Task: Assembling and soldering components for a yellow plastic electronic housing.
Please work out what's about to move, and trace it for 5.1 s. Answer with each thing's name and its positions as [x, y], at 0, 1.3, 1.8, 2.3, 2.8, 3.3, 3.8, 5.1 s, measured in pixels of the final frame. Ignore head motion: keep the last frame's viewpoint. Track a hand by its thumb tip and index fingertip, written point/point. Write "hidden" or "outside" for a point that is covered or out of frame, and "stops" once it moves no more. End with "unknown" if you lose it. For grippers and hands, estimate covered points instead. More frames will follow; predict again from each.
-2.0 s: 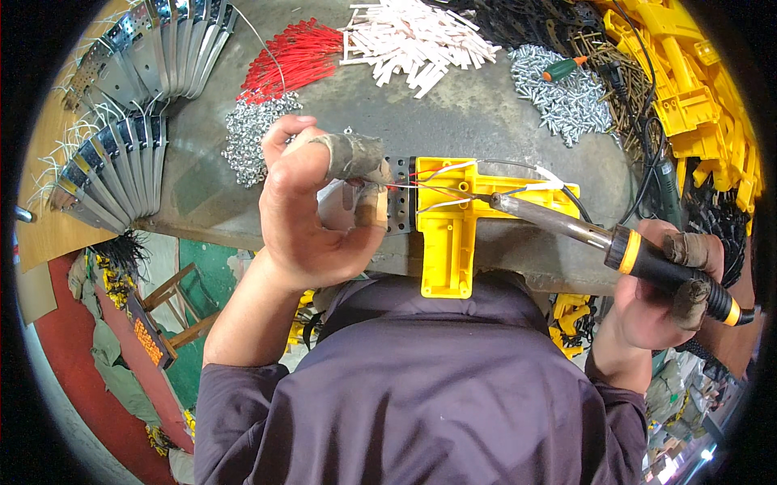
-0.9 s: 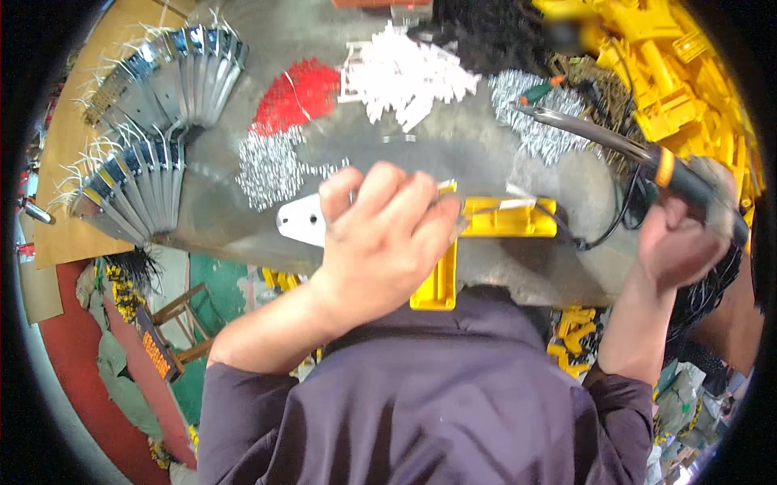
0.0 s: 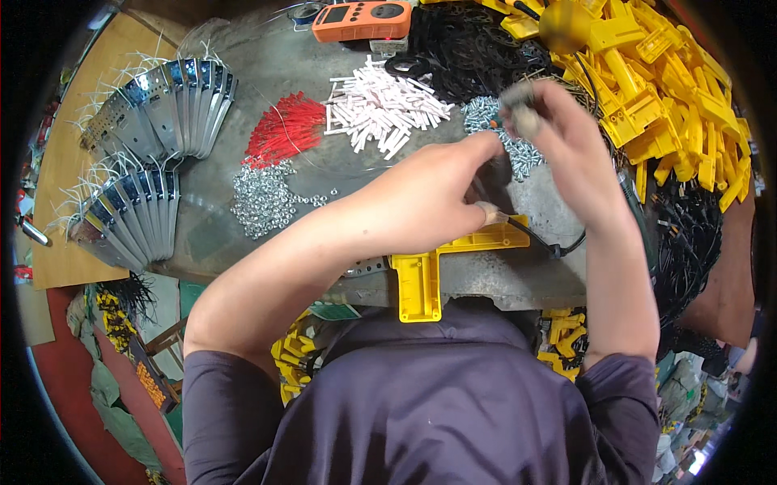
yellow housing base with metal heating plate: [418, 249] [436, 238] [441, 239] stops
green and orange screwdriver: [488, 125] [488, 125] [488, 125] [488, 125] [488, 125] [516, 115] [527, 200] [515, 51]
black power cord: [559, 250] [591, 226] [590, 227] [583, 238] [580, 242] [558, 275] stops
left hand: [484, 211]/[489, 166] [445, 241]/[433, 189] [432, 242]/[436, 216] [425, 231]/[453, 188] [432, 230]/[456, 186] [432, 233]/[452, 191] [430, 228]/[450, 188] [421, 245]/[433, 202]
right hand: [517, 113]/[508, 104] [482, 208]/[470, 187] [501, 235]/[498, 221] [485, 240]/[480, 228] [493, 260]/[484, 244] [522, 109]/[518, 99] [609, 150]/[563, 213] [519, 45]/[497, 45]

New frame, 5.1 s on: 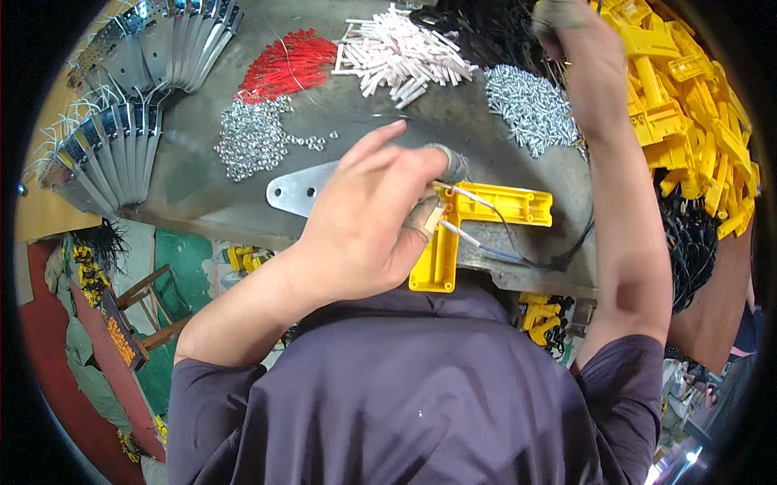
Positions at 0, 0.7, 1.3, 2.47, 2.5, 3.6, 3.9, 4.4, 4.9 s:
yellow housing base with metal heating plate: [439, 209] [429, 203] [440, 211] [399, 199] [398, 200] [401, 194] [393, 194] [414, 198] [416, 201]
yellow housing cover: hidden hidden hidden hidden hidden hidden [727, 209] [734, 244] [587, 223]
green and orange screwdriver: [549, 24] [496, 75] stops
black power cord: [559, 263] [574, 238] [574, 215] [583, 232] stops
left hand: [420, 206]/[443, 159] [408, 205]/[419, 129] [442, 233]/[466, 187] [417, 303]/[433, 269] [416, 303]/[432, 269] [410, 300]/[438, 265] [398, 301]/[432, 264] [428, 290]/[447, 264] [425, 294]/[448, 269]
right hand: [555, 20]/[530, 15] [473, 229]/[474, 189] [566, 219]/[575, 205] [562, 178]/[570, 151] [595, 159]/[605, 134] unknown

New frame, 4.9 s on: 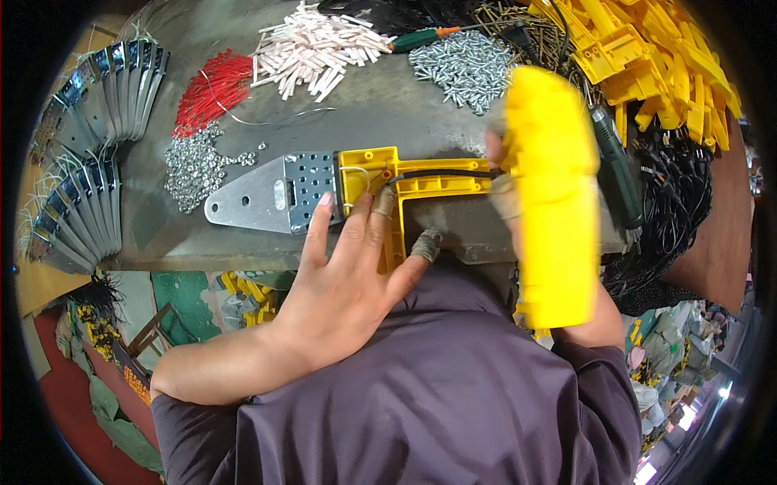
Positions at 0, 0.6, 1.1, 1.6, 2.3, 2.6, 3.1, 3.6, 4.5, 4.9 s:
yellow housing base with metal heating plate: [369, 188] [392, 193] [384, 195] [374, 188] [402, 189] [403, 189] [417, 191] [422, 210] [426, 204] [426, 205]
yellow housing cover: [549, 170] [402, 189] [392, 195] [384, 188] [412, 190] [412, 190] [423, 191] [428, 210] [432, 204] [433, 205]
long brass bolt: hidden hidden hidden hidden hidden hidden [567, 30] [511, 132] [526, 149] [474, 181]
long brass bolt: hidden hidden hidden hidden hidden hidden [566, 34] [510, 127] stops
left hand: [391, 282]/[412, 251] [360, 302]/[381, 294] [381, 285]/[423, 218] [373, 272]/[413, 207] [403, 278]/[441, 216] [405, 277]/[441, 216] [410, 278]/[448, 220] [419, 298]/[455, 242] [411, 290]/[460, 235] [418, 291]/[458, 237]
right hand: [500, 172]/[493, 121] [439, 194]/[432, 159] [437, 193]/[422, 166] [558, 103]/[557, 91] [539, 27]/[526, 14] [549, 27]/[539, 17] [575, 37]/[574, 31] [542, 136]/[535, 110] [545, 157]/[540, 137] [511, 192]/[495, 172]

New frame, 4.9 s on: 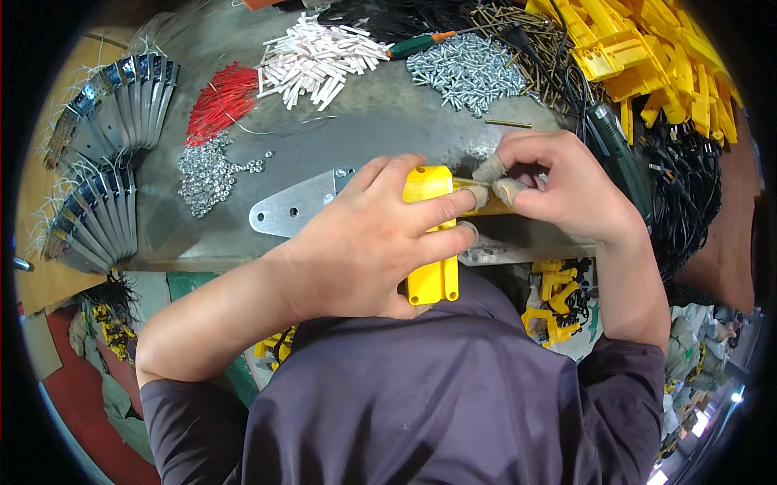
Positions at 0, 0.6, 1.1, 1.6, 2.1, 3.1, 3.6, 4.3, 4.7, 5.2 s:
long brass bolt: [471, 183] [452, 174] hidden hidden hidden [460, 167] stops
long brass bolt: [507, 124] [521, 147] [533, 168] [460, 204] [458, 207] stops
left hand: [418, 293]/[455, 239] [417, 294]/[459, 240] [412, 285]/[449, 242] [419, 278]/[460, 237] [434, 274]/[473, 201] [402, 299]/[406, 293] [396, 218]/[411, 182] [437, 116]/[466, 80] [407, 126]/[421, 82] [401, 152]/[421, 116]
right hand: [509, 193]/[493, 173] [465, 169]/[455, 136] [540, 186]/[535, 161] [485, 218]/[469, 192] [543, 106]/[537, 90] [500, 135]/[496, 96] [504, 111]/[480, 63] [506, 119]/[494, 80] [493, 102]/[470, 75] [543, 145]/[521, 86]

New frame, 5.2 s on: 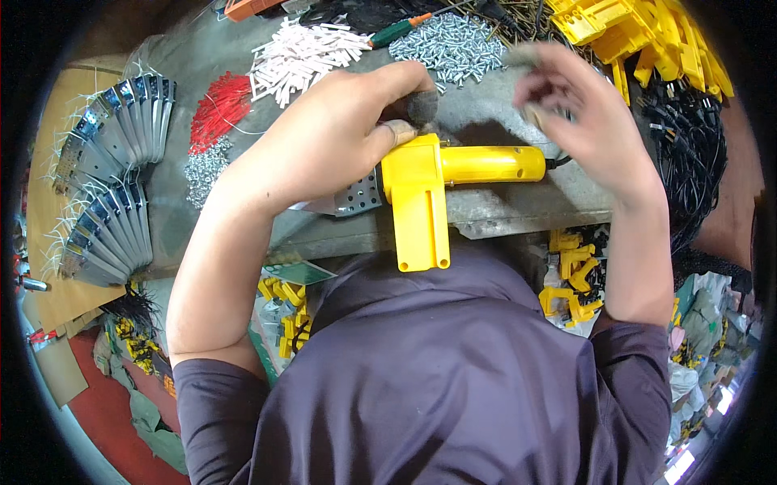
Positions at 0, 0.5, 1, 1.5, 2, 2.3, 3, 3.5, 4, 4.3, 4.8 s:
yellow housing base with metal heating plate: [409, 177] [419, 175] [425, 177] [432, 174] [430, 176] [432, 175] [444, 133] [447, 134] [447, 132] [443, 139] [462, 161]
yellow housing cover: [416, 177] [427, 177] [432, 177] [438, 175] [435, 176] [437, 175] [451, 131] [455, 131] [456, 129] [452, 135] [471, 159]
dark green electric screwdriver: [624, 123] [624, 123] [628, 82] [648, 133] [638, 126] [630, 93] [629, 213] [604, 244] [506, 314] [550, 331] outside
left hand: [394, 133]/[410, 96] [412, 267]/[455, 213] [433, 268]/[459, 214] [446, 263]/[469, 212] [451, 259]/[469, 209] [450, 262]/[466, 211] [454, 204]/[491, 151] [451, 204]/[496, 152] [476, 211]/[515, 148] [478, 222]/[502, 165] [479, 256]/[504, 194]
right hand: [537, 112]/[505, 55] [529, 197]/[519, 180] [624, 126]/[645, 97] [678, 139]/[625, 115] [654, 142]/[599, 86] [661, 127]/[596, 79] [662, 305]/[618, 129] [580, 239]/[547, 151] [543, 360]/[460, 166] [566, 462]/[563, 389] [500, 23]/outside

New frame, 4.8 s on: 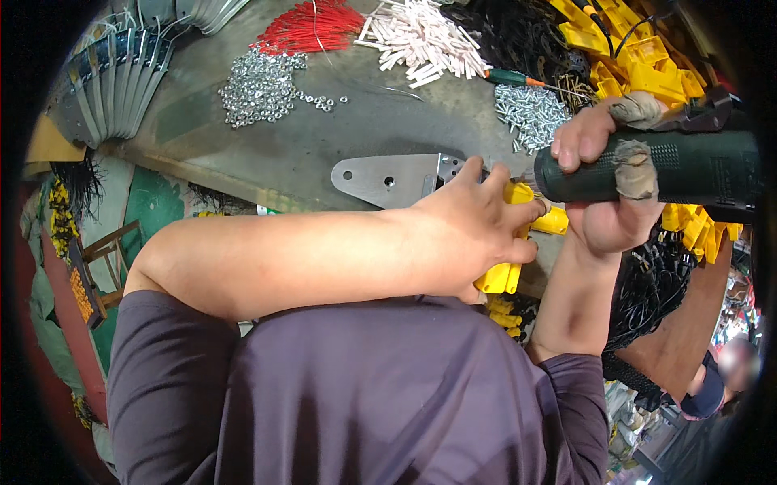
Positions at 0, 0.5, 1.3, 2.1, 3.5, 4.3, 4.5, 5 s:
yellow housing base with metal heating plate: [504, 212] [498, 210] [480, 211] [480, 214] [482, 216] [477, 213] [475, 211] [481, 209]
yellow housing cover: [512, 215] [505, 213] [485, 213] [485, 217] [488, 219] [482, 216] [480, 215] [487, 212]
dark green electric screwdriver: [649, 167] [657, 181] [609, 259] [616, 240] [606, 227] [609, 227] [610, 224] [625, 240]
left hand: [474, 292]/[519, 253] [469, 289]/[511, 250] [439, 219]/[479, 162] [444, 232]/[478, 163] [434, 186]/[471, 143] [427, 189]/[453, 165] [428, 188]/[451, 165] [329, 112]/[332, 72]
right hand: [648, 188]/[624, 95] [684, 217]/[613, 118] [646, 274]/[632, 251] [652, 252]/[638, 230] [641, 231]/[628, 213] [646, 237]/[634, 214] [646, 233]/[633, 211] [664, 254]/[652, 225]

